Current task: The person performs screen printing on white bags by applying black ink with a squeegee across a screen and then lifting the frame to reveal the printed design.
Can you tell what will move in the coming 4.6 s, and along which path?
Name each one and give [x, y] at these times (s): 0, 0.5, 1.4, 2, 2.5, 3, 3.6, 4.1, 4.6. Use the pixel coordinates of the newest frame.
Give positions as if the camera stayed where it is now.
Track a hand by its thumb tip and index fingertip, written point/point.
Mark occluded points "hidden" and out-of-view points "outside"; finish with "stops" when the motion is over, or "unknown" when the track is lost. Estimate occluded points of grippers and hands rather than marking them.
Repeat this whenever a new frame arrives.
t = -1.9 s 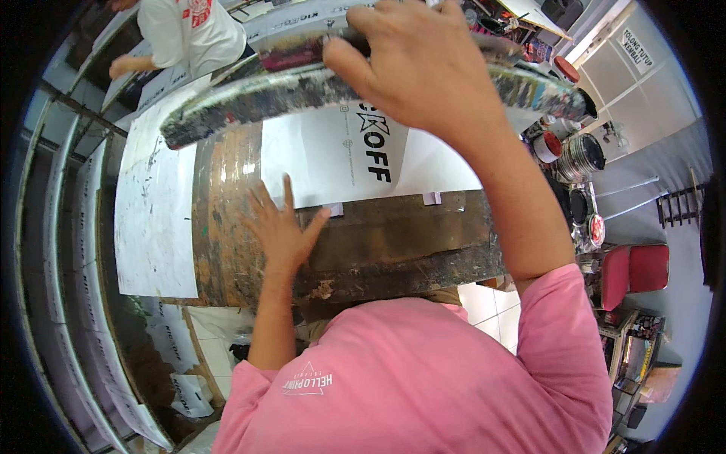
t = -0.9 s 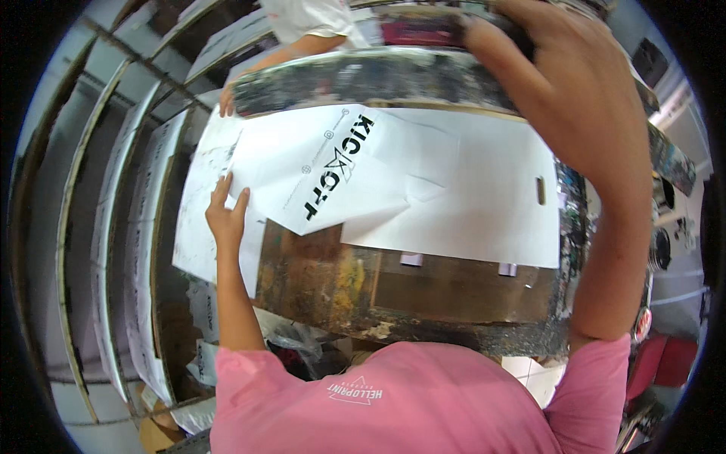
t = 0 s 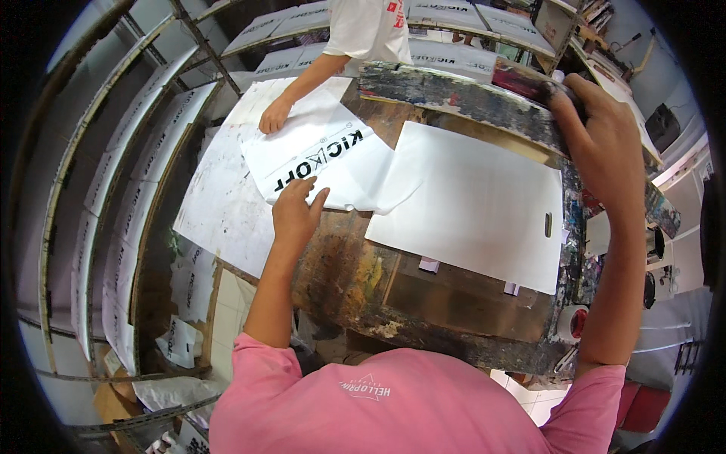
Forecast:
ink-stained screen printing frame: [488, 110] [506, 127] [489, 203] [479, 193] [479, 193] [516, 190] [541, 125] [550, 97] [509, 99]
wooden squeegee: [556, 93] [556, 112] [471, 291] [487, 174] [490, 202] [523, 246] [561, 98] [565, 89] [569, 81]
white plastic bag: [323, 161] [339, 31] [339, 31] [339, 31] [339, 31] hidden hidden hidden hidden
white plastic bag: [471, 204] [471, 204] [471, 204] [471, 204] [471, 204] [471, 204] [471, 204] [480, 199] [328, 178]
left hand: [325, 193]/[315, 179] [357, 178]/[368, 154] [390, 292]/[366, 246] [387, 309]/[362, 252] [395, 294]/[370, 242] [385, 237]/[346, 196] [426, 282]/[396, 232] [383, 196]/[367, 176] [250, 172]/[240, 148]
right hand: [556, 96]/[570, 101] [547, 110]/[564, 114] [455, 299]/[463, 276] [469, 181]/[475, 164] [474, 209]/[482, 205] [500, 250]/[520, 226] [568, 88]/[585, 127] [566, 63]/[584, 99] [563, 67]/[573, 60]

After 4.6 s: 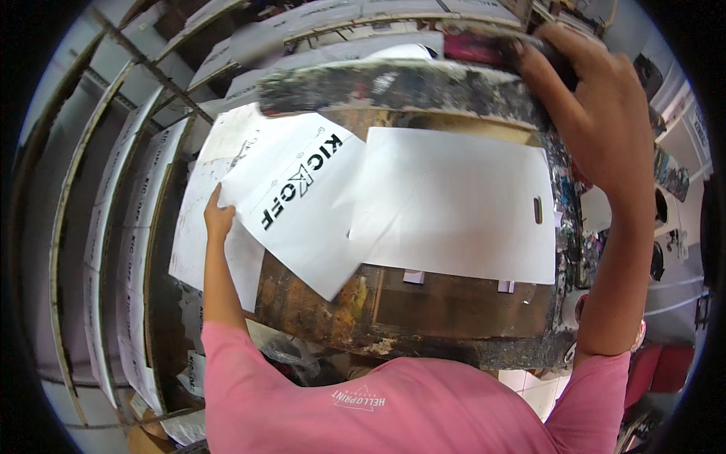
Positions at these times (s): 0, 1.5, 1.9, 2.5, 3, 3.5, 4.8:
ink-stained screen printing frame: [454, 93] [463, 206] [463, 206] [472, 202] [507, 125] [528, 100] [462, 192]
wooden squeegee: [522, 54] [463, 165] [461, 278] [455, 269] [482, 99] hidden [480, 272]
white plastic bag: [306, 199] [284, 154] [284, 154] [284, 154] hidden hidden hidden
white plastic bag: [459, 204] [459, 204] [459, 204] [459, 204] [459, 204] [444, 216] [273, 158]
left hand: [229, 208]/[215, 185] [379, 319]/[353, 285] [371, 305]/[344, 271] [338, 261]/[313, 237] [372, 256]/[346, 220] [414, 257]/[385, 220] [392, 302]/[364, 246]
right hand: [508, 39]/[524, 27] [442, 172]/[451, 160] [434, 290]/[443, 269] [416, 278]/[431, 265] [404, 132]/[405, 123] [450, 62]/[460, 61] [463, 288]/[470, 265]

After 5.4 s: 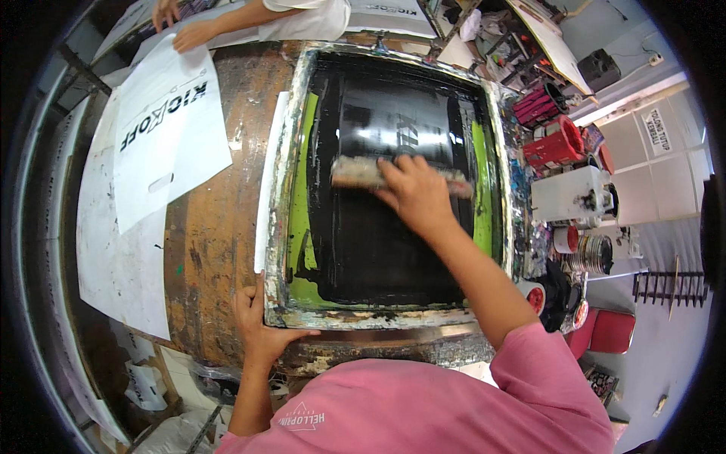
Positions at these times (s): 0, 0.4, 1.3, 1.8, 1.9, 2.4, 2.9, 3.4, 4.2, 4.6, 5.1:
ink-stained screen printing frame: [394, 187] [394, 187] [462, 166] [447, 13] [454, 6] [461, 51] [466, 69] [405, 191] [395, 193] stops
wooden squeegee: [402, 177] [400, 106] [579, 176] [605, 118] [610, 104] [623, 29] [600, 58] [430, 275] [397, 114] [405, 241] [408, 289]
white plastic bag: hidden hidden [420, 321] [414, 205] [426, 209] [267, 208] [174, 214] [161, 188] stops
left hand: [315, 332]/[261, 272] [316, 325]/[269, 274] [335, 274]/[267, 214] [353, 278]/[304, 227] [334, 245]/[304, 211] [158, 228]/[145, 208] [147, 170]/[109, 146] [307, 315]/[272, 270] [311, 331]/[267, 277] [302, 320]/[271, 284] [302, 309]/[265, 270]
right hand: [381, 193]/[382, 163] [373, 114]/[384, 100] [537, 191]/[565, 170] unknown

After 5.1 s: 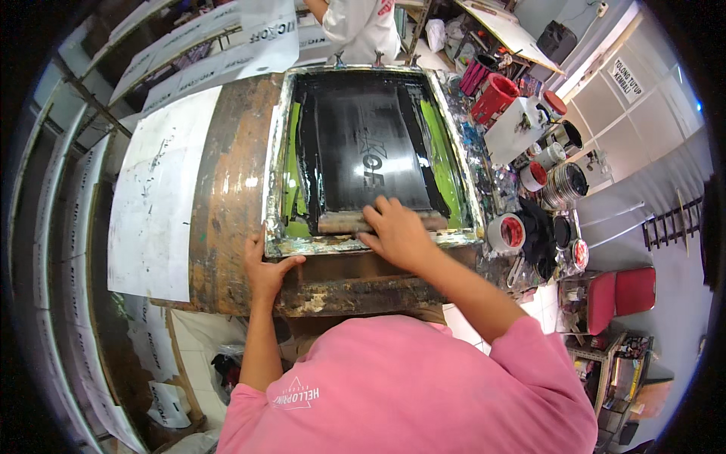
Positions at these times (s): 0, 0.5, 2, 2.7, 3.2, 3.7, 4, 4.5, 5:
ink-stained screen printing frame: [369, 153] [372, 92] [362, 152] [362, 152] [362, 152] [376, 90] [360, 55] [367, 43] [365, 59]
wooden squeegee: [382, 221] [393, 56] [377, 204] [359, 97] [389, 215] [411, 51] [376, 9] outside [406, 16]
white plastic bag: [363, 163] [363, 163] [363, 163] [363, 163] [363, 163] [363, 163] [363, 163] [366, 142] [228, 188]
left hand: [301, 256]/[269, 227] [313, 206]/[260, 163] [310, 274]/[270, 236] [311, 279]/[271, 244] [305, 255]/[269, 226] [320, 221]/[272, 180] [332, 243]/[287, 209] [268, 166]/[254, 154] [161, 216]/[143, 214]
right hand: [360, 236]/[371, 216] [353, 62]/[380, 44] [364, 224]/[357, 195] [341, 105]/[346, 95] [369, 226]/[375, 208] [361, 54]/[388, 35] outside/[403, 24] outside/[407, 18] [362, 9]/[401, 10]

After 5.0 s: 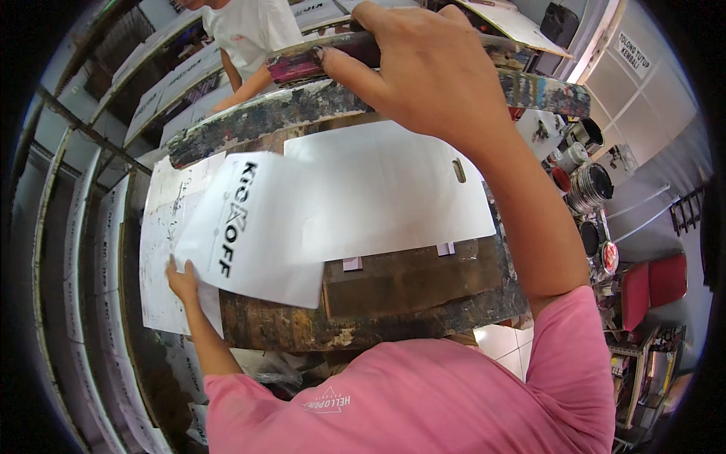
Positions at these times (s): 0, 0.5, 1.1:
ink-stained screen printing frame: [363, 96] [381, 158] [382, 190]
wooden squeegee: [391, 51] [416, 210] [369, 102]
white plastic bag: [252, 227] [211, 253] [211, 253]
left hand: [190, 260]/[171, 258] [313, 275]/[272, 236] [345, 315]/[294, 284]
right hand: [340, 55]/[386, 42] [396, 230]/[388, 185] [359, 111]/[353, 100]

